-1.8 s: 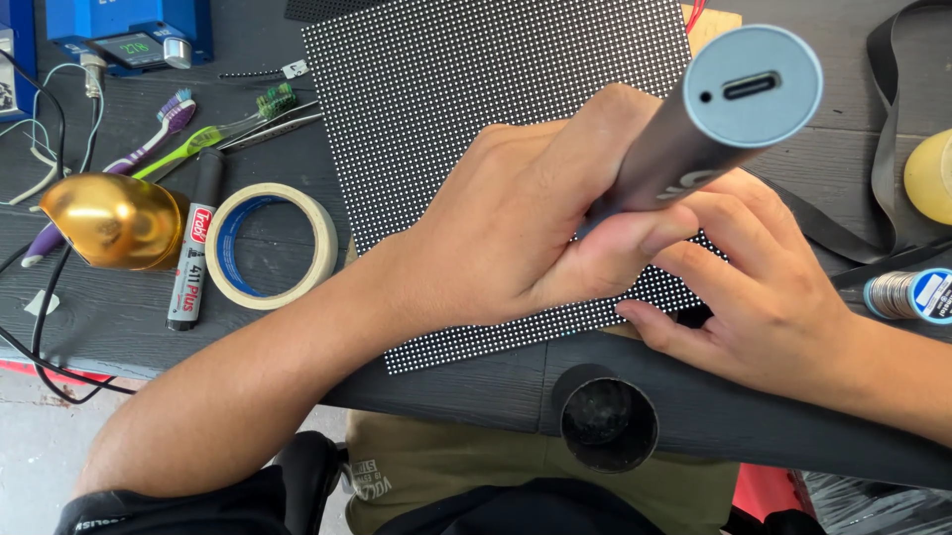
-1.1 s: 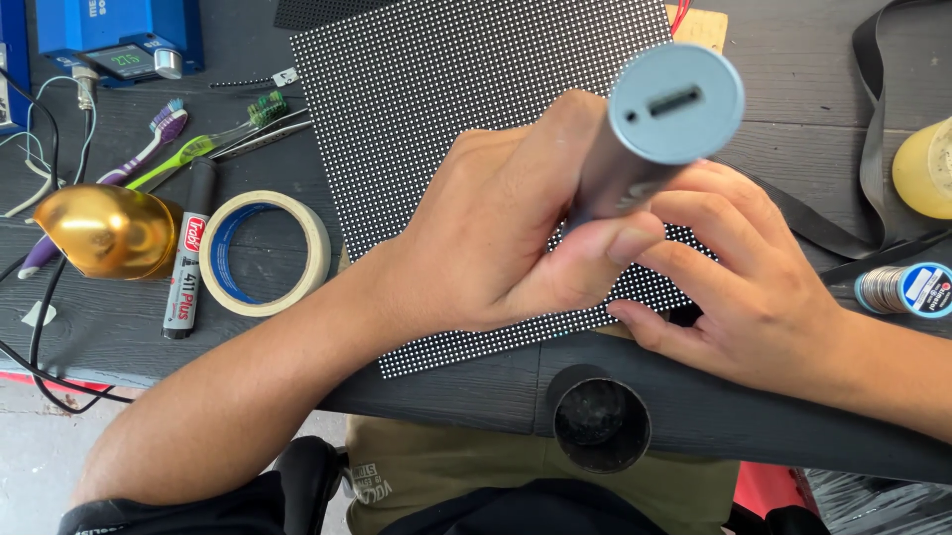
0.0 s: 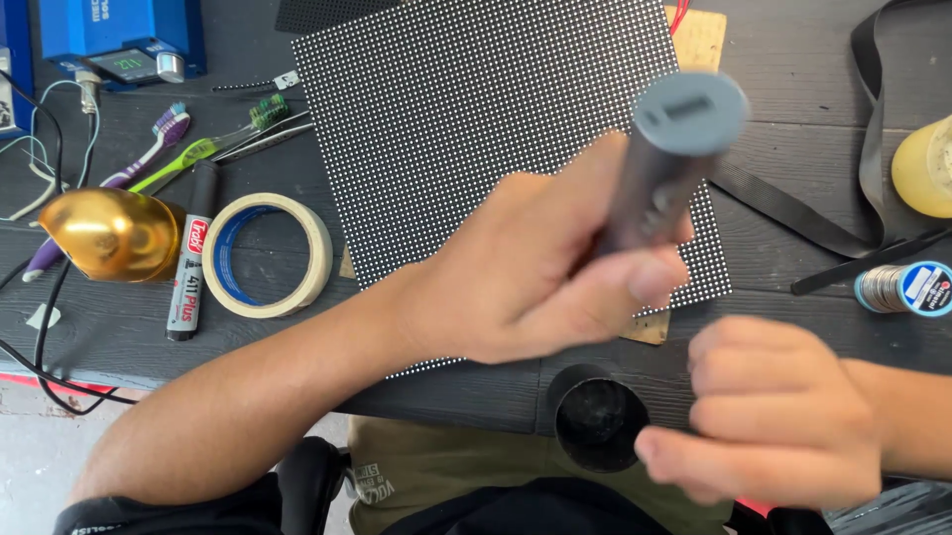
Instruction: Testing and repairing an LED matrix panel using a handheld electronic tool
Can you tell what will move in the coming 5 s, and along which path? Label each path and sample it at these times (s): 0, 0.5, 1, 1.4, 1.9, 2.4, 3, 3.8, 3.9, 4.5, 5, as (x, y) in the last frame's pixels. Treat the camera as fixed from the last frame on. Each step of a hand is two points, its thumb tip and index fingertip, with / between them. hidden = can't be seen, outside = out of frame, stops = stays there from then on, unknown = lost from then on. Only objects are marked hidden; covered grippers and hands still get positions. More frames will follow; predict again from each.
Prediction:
gray cylindrical electric screwdriver: (650, 196) (674, 259) (718, 370) (716, 367) (712, 367) (709, 362) (692, 347) (571, 142) (593, 150) (630, 260) (642, 289)
left hand: (663, 267)/(666, 225) (678, 315)/(657, 264) (703, 394)/(717, 332) (701, 393)/(713, 331) (696, 399)/(715, 326) (697, 398)/(713, 321) (687, 401)/(737, 306) (593, 203)/(615, 161) (608, 220)/(622, 166) (693, 306)/(682, 289) (708, 338)/(704, 289)
right hand: (677, 466)/(647, 430) (634, 448)/(631, 418) (701, 369)/(700, 356) (638, 355)/(630, 272) (631, 353)/(618, 277) (629, 354)/(614, 281) (616, 349)/(616, 272) (619, 443)/(601, 422) (614, 439)/(603, 415) (661, 256)/(650, 231) (657, 255)/(651, 233)

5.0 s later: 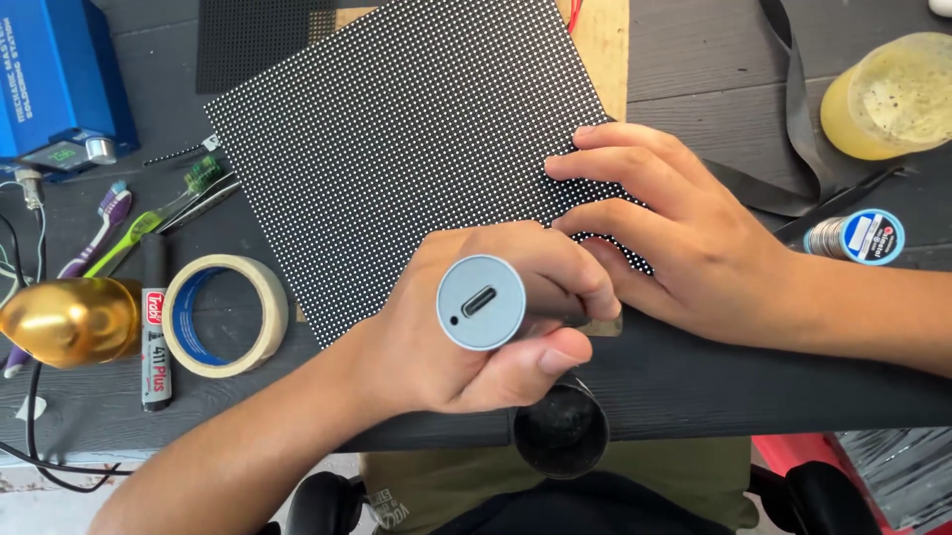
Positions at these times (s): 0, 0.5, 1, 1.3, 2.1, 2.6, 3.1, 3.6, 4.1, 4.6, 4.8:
gray cylindrical electric screwdriver: (521, 302) (524, 303) (600, 358) (602, 346) (605, 352) (602, 369) (596, 386) (411, 234) (350, 187) (387, 196) (403, 214)
left hand: (577, 346)/(590, 288) (582, 344)/(591, 289) (614, 383)/(634, 324) (609, 371)/(628, 330) (611, 378)/(644, 319) (604, 384)/(631, 330) (613, 405)/(630, 341) (472, 304)/(543, 253) (372, 222)/(439, 175) (414, 234)/(462, 187) (440, 255)/(479, 202)
right hand: (577, 250)/(569, 228) (573, 255)/(568, 231) (589, 251)/(582, 245) (591, 323)/(585, 287) (582, 333)/(575, 285) (579, 340)/(569, 285) (582, 339)/(579, 297) (579, 316)/(586, 318) (573, 448)/(577, 429) (617, 282)/(605, 265) (580, 336)/(551, 248)

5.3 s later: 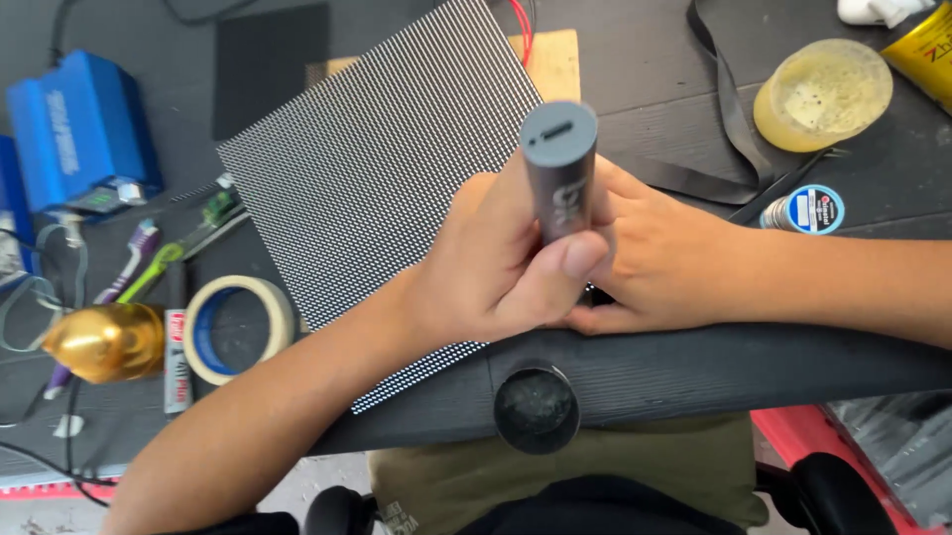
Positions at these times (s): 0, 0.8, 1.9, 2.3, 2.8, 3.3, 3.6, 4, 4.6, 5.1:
gray cylindrical electric screwdriver: (565, 201) (551, 238) (592, 315) (584, 312) (577, 312) (527, 250) (428, 159) (421, 158) (456, 160) (475, 174)
left hand: (587, 240)/(592, 232) (584, 275)/(591, 258) (584, 336)/(608, 288) (585, 323)/(604, 286) (578, 318)/(598, 288) (565, 295)/(574, 275) (412, 141)/(460, 127) (385, 117)/(437, 115) (483, 181)/(506, 167) (509, 204)/(531, 196)
right hand: (550, 315)/(516, 241) (554, 311)/(521, 240) (563, 302)/(542, 264) (564, 304)/(551, 269) (560, 311)/(554, 275) (560, 317)/(559, 274) (552, 292)/(570, 292) (554, 423)/(553, 399) (561, 461)/(568, 407) (606, 369)/(631, 346)

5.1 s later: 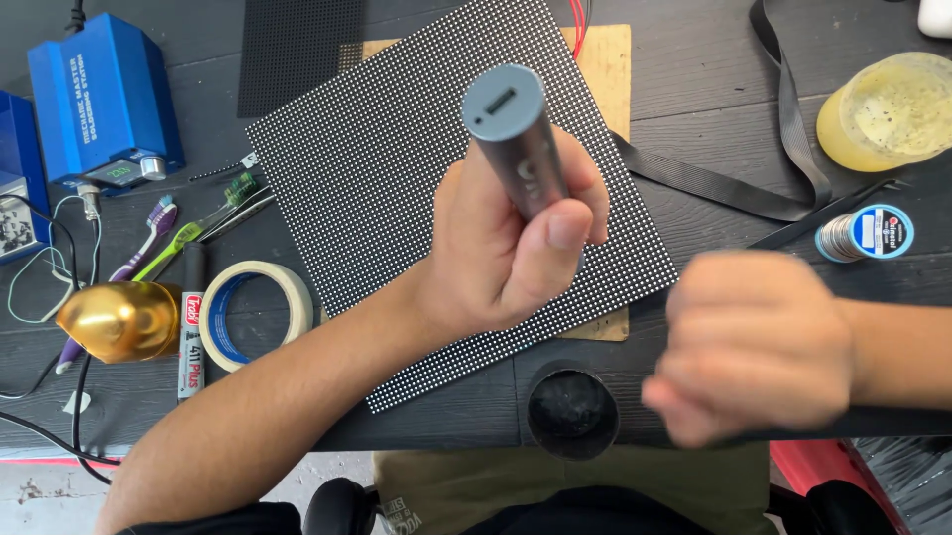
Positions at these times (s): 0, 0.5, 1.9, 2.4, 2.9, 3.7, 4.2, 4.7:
gray cylindrical electric screwdriver: (535, 175) (550, 197) (617, 278) (613, 279) (612, 283) (473, 138) (497, 119) (519, 137)
left hand: (578, 211)/(590, 202) (589, 237)/(579, 224) (624, 308)/(637, 241) (624, 313)/(636, 240) (618, 316)/(633, 246) (486, 142)/(528, 130) (494, 91)/(525, 102) (547, 163)/(564, 142)
right hand: (653, 393)/(677, 368) (613, 264)/(642, 264) (586, 288)/(584, 219) (586, 283)/(585, 216) (585, 273)/(584, 231) (581, 282)/(594, 273) (582, 438)/(574, 418) (608, 215)/(615, 219)

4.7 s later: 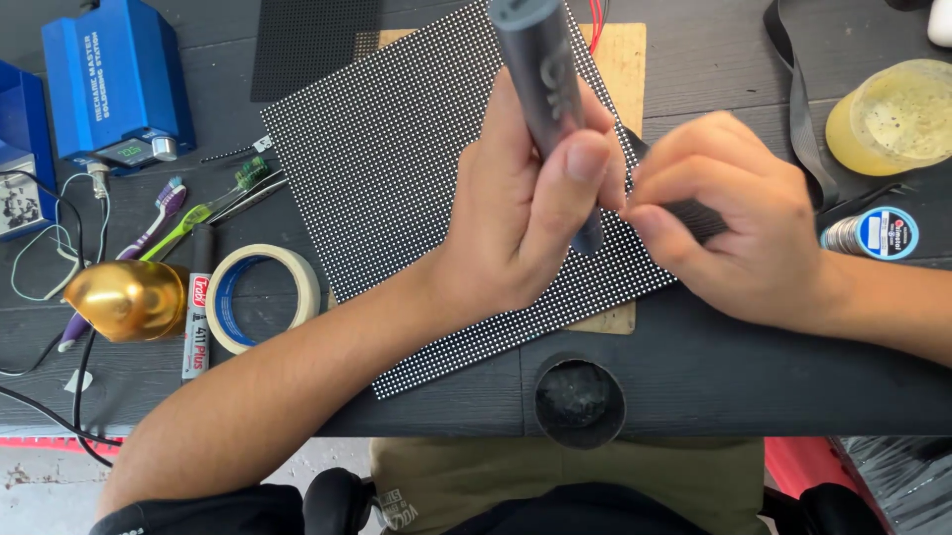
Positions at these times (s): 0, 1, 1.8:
gray cylindrical electric screwdriver: (556, 119) (611, 195) (641, 204)
left hand: (587, 143)/(598, 127) (635, 237)/(627, 182) (639, 278)/(652, 209)
right hand: (628, 206)/(634, 211) (618, 236)/(626, 194) (610, 259)/(610, 226)

